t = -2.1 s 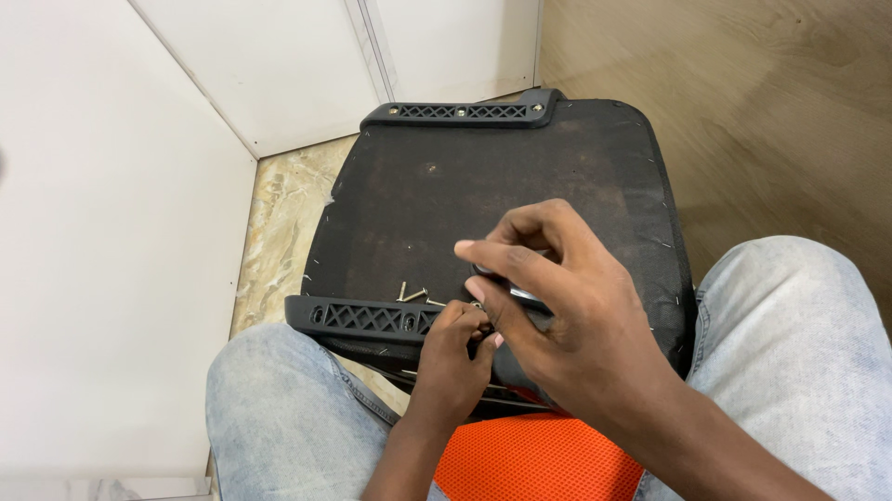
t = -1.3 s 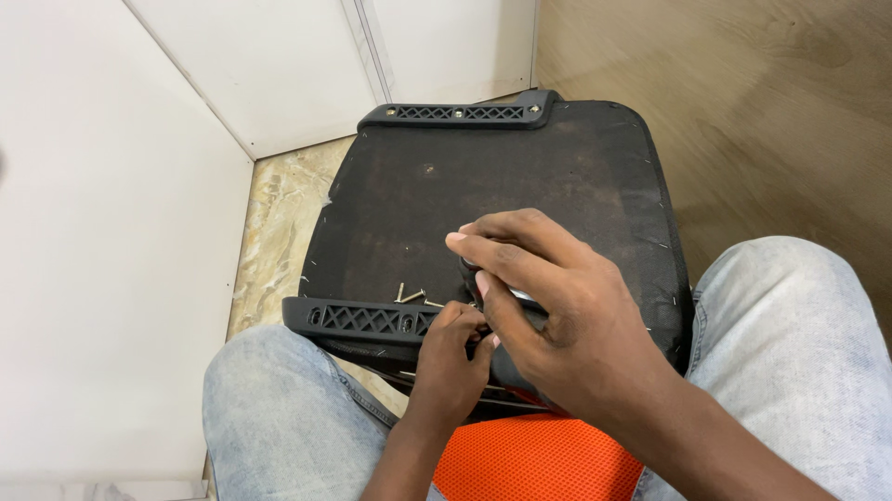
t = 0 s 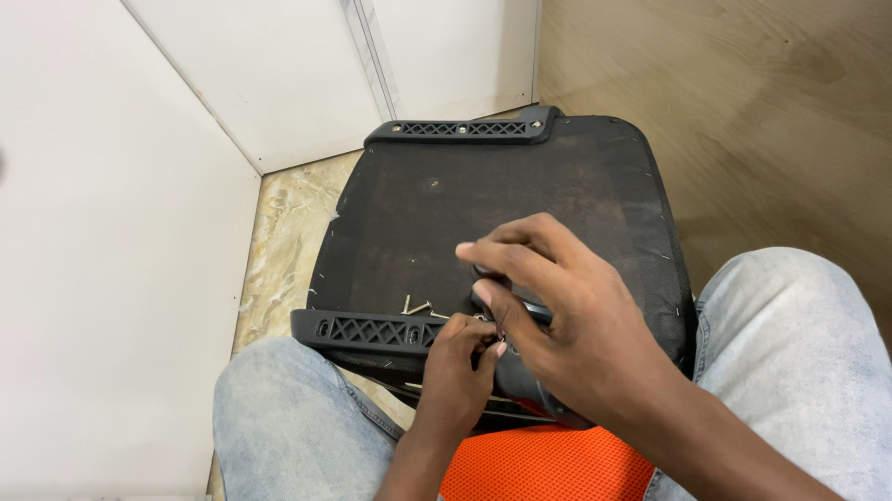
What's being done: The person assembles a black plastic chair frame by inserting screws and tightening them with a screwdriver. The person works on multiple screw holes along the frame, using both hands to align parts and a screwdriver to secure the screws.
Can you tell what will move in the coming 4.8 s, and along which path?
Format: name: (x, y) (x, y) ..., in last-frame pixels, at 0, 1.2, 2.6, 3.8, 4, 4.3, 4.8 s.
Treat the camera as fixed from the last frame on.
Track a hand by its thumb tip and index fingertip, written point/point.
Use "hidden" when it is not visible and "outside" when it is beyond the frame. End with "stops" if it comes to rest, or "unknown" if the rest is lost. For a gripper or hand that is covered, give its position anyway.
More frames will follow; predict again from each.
right hand: (483, 295)/(467, 255) (482, 290)/(467, 243) (489, 287)/(472, 241) (464, 304)/(465, 249) (480, 290)/(467, 241) (487, 286)/(475, 238) (472, 292)/(466, 243)

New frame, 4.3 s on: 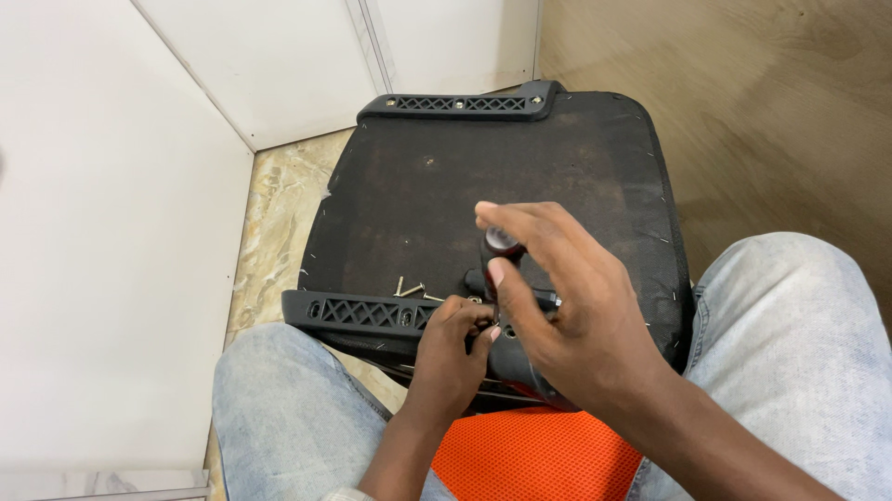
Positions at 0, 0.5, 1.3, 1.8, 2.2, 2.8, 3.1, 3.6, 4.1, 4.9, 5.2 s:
right hand: (492, 272)/(479, 221) (476, 279)/(470, 226) (478, 277)/(469, 228) (482, 279)/(464, 236) (472, 284)/(469, 234) (500, 261)/(488, 211) (488, 268)/(476, 222) (487, 270)/(476, 230) (491, 267)/(483, 223) (491, 273)/(477, 234) (493, 268)/(481, 231)

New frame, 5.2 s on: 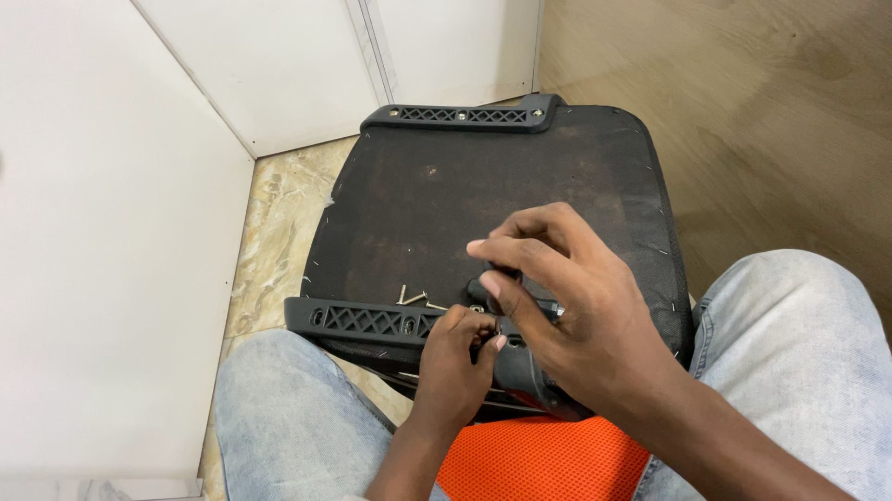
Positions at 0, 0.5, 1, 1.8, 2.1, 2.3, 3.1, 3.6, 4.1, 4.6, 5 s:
screwdriver with dark red handle and silver cap: (503, 274) (504, 278) (503, 272) (490, 271) (486, 275) (489, 290) (487, 273) (494, 285) (495, 280) (480, 279) (481, 276)
right hand: (490, 282)/(477, 246) (481, 297)/(475, 243) (498, 276)/(478, 232) (481, 293)/(467, 246) (480, 295)/(460, 248) (460, 305)/(452, 263) (477, 296)/(460, 248) (481, 306)/(465, 269) (472, 294)/(464, 250) stops

